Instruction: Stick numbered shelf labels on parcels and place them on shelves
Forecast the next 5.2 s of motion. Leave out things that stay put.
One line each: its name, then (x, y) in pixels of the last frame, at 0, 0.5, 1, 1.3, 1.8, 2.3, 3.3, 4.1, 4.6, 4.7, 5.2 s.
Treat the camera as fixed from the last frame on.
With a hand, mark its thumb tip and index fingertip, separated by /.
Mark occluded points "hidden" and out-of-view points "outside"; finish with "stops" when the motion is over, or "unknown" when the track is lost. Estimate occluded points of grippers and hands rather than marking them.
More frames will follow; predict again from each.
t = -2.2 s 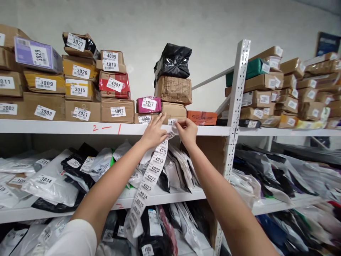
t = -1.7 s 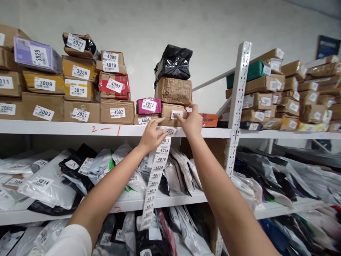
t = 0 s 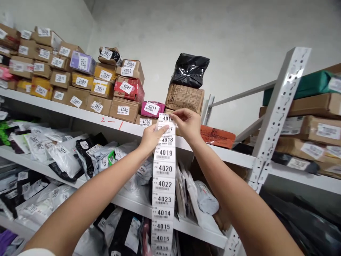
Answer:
strip of numbered labels: (164, 185) (152, 173) (152, 164) (159, 162) (145, 153) (163, 149) (151, 154) (164, 170) (165, 173) (163, 171) (160, 167)
label 4014: (167, 119) (189, 97) stops
label 4017: (167, 130) (169, 121) (167, 113) (176, 107) (165, 102) (191, 69) (192, 66) hidden hidden hidden (207, 61)
boxy black plastic-wrapped parcel: (190, 71) (190, 71) (190, 71) (190, 71) (190, 71) (190, 71) (186, 69) (229, 54) (227, 60) (225, 59) (204, 55)
label 4018: (167, 141) (166, 132) (165, 125) (173, 120) (162, 113) (168, 111) (159, 131) (177, 132) (177, 131) (175, 131) (171, 135)
left hand: (170, 125)/(168, 126) (165, 124)/(165, 130) (166, 116)/(168, 116) (173, 109)/(170, 116) (161, 100)/(156, 109) (162, 114)/(155, 119) (146, 131)/(139, 135) (159, 132)/(151, 136) (158, 131)/(150, 135) (157, 131)/(149, 136) (154, 134)/(147, 138)
right hand: (170, 115)/(171, 116) (181, 98)/(193, 86) (180, 103)/(181, 103) (174, 109)/(178, 108) (163, 97)/(170, 97) (192, 67)/(194, 66) (180, 73)/(204, 59) (194, 98)/(224, 87) (197, 101)/(225, 90) (196, 100)/(223, 87) (189, 65)/(207, 49)

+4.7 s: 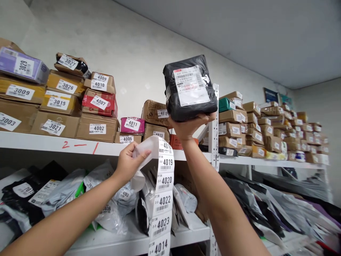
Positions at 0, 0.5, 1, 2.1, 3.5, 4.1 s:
strip of numbered labels: (165, 193) (160, 190) (148, 187) (155, 196) (162, 246) (157, 244)
label 4017: hidden (174, 86) (167, 89) stops
boxy black plastic-wrapped parcel: (190, 87) (172, 81) (163, 90) stops
label 4018: (166, 146) (162, 151) (151, 153) (159, 163) (160, 222) (154, 221)
left hand: (149, 150)/(139, 156) (145, 153)/(136, 159) (136, 156)/(126, 162) (145, 166)/(136, 172) (157, 219)/(157, 230) (152, 226)/(151, 228)
right hand: (172, 116)/(192, 107) (161, 87)/(173, 78) (158, 93)/(173, 81) (164, 143)/(161, 135) (164, 230)/(163, 230) (159, 230)/(158, 231)

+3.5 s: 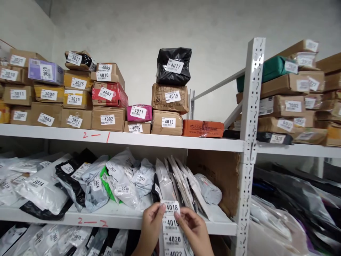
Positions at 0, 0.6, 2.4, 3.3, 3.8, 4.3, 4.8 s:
strip of numbered labels: (172, 229) (166, 226) (127, 217) (164, 164) (150, 160) (163, 185) (169, 253)
label 4017: (174, 66) (174, 66) (172, 67) (173, 64) (197, 59) (204, 140) (216, 189)
label 4018: (170, 208) (165, 206) (128, 204) hidden hidden (162, 147) (170, 194)
left hand: (167, 204)/(168, 214) (161, 209)/(162, 211) (124, 199)/(126, 201) (172, 85)/(168, 83) (167, 89)/(166, 85) (159, 151)/(158, 150) (167, 204)/(168, 192)
right hand: (175, 215)/(174, 215) (168, 214)/(169, 215) (177, 65)/(181, 63) (170, 67)/(181, 69) (198, 54)/(202, 67) (201, 144)/(214, 141) (218, 210)/(227, 196)

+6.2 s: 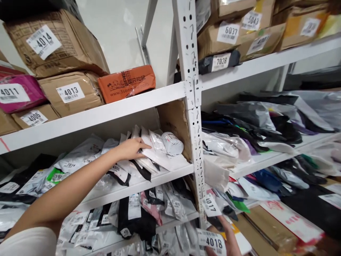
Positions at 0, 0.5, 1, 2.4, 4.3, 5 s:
strip of numbered labels: hidden hidden hidden (178, 179) (175, 176) (172, 192)
label 4017: hidden hidden (192, 209) (176, 158) (174, 159) (173, 155)
left hand: (146, 155)/(152, 147) (161, 142)/(161, 139) (147, 151)/(153, 151) (163, 158)/(166, 147) (161, 159)/(168, 146) (163, 146)/(165, 146)

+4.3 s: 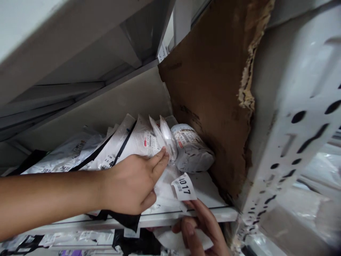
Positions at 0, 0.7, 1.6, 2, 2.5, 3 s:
strip of numbered labels: (181, 240) outside outside outside hidden hidden
label 4017: (184, 187) (181, 186) (155, 179) hidden hidden hidden
left hand: (152, 189)/(171, 158) (155, 166)/(165, 158) (117, 182)/(136, 171) outside/(159, 226) unknown
right hand: (190, 218)/(193, 201) (186, 206)/(187, 190) (138, 175)/(155, 166) outside/(178, 205) unknown

